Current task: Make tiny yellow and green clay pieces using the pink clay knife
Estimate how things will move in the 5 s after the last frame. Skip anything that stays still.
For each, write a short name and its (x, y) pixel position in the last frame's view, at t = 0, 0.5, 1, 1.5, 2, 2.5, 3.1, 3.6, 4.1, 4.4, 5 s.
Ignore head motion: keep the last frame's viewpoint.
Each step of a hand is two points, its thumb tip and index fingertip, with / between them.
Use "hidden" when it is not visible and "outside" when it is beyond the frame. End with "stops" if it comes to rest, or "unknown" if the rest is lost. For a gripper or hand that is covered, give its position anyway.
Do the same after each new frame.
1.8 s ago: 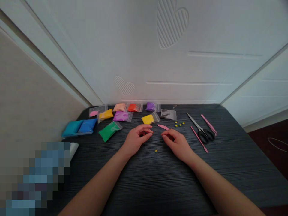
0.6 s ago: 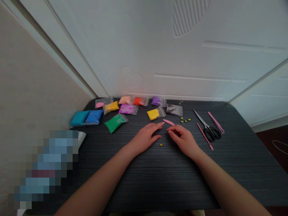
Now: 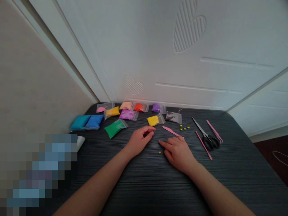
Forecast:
left hand: (153, 134)/(156, 131) (154, 134)/(156, 132) (154, 134)/(156, 133) (154, 135)/(156, 133) (154, 134)/(157, 133) (154, 134)/(156, 133) (156, 138)/(159, 136) (161, 141)/(163, 141) (160, 140)/(161, 141) (161, 139)/(161, 139) (163, 146)/(165, 139)
right hand: (166, 149)/(160, 142) (166, 149)/(160, 143) (167, 148)/(161, 142) (167, 150)/(160, 143) (167, 150)/(160, 143) (167, 150)/(160, 144) (169, 145)/(163, 139) (175, 135)/(172, 134) (175, 135)/(173, 134) (176, 136)/(174, 135) (175, 136)/(174, 137)

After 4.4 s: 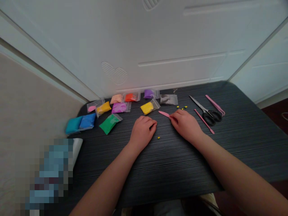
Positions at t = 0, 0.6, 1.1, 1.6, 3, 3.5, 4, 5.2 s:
pink clay knife: (166, 114) (166, 114) (166, 114) (166, 114) (166, 114) (165, 115) (164, 119) (159, 123)
left hand: (156, 124)/(157, 124) (160, 130)/(161, 123) (159, 133)/(160, 125) (158, 133)/(159, 125) (152, 125)/(157, 120) (155, 124)/(156, 124) (157, 123)/(157, 123) (153, 122)/(155, 121)
right hand: (172, 118)/(170, 118) (171, 118)/(171, 119) (171, 118)/(171, 119) (171, 118)/(170, 119) (172, 119)/(170, 119) (171, 118)/(172, 120) (169, 123)/(169, 120) (167, 126)/(161, 124)

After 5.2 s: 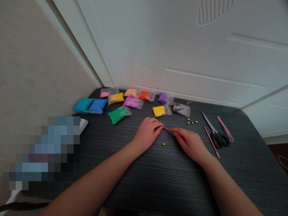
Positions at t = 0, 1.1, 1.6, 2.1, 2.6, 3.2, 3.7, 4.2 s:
pink clay knife: (168, 130) (168, 127) (167, 128) (168, 129) (167, 129) (172, 125) (177, 123) (176, 124)
left hand: (163, 127)/(165, 127) (158, 121)/(160, 120) (156, 120)/(159, 121) (157, 120)/(159, 121) (157, 121)/(159, 121) (158, 122)/(160, 122) (165, 132)/(165, 130) (162, 126)/(161, 125)
right hand: (177, 135)/(170, 131) (174, 131)/(173, 131) (174, 132)/(173, 131) (174, 133)/(172, 133) (173, 133)/(172, 133) (176, 130)/(174, 131) (183, 129)/(179, 124) (181, 130)/(179, 124)

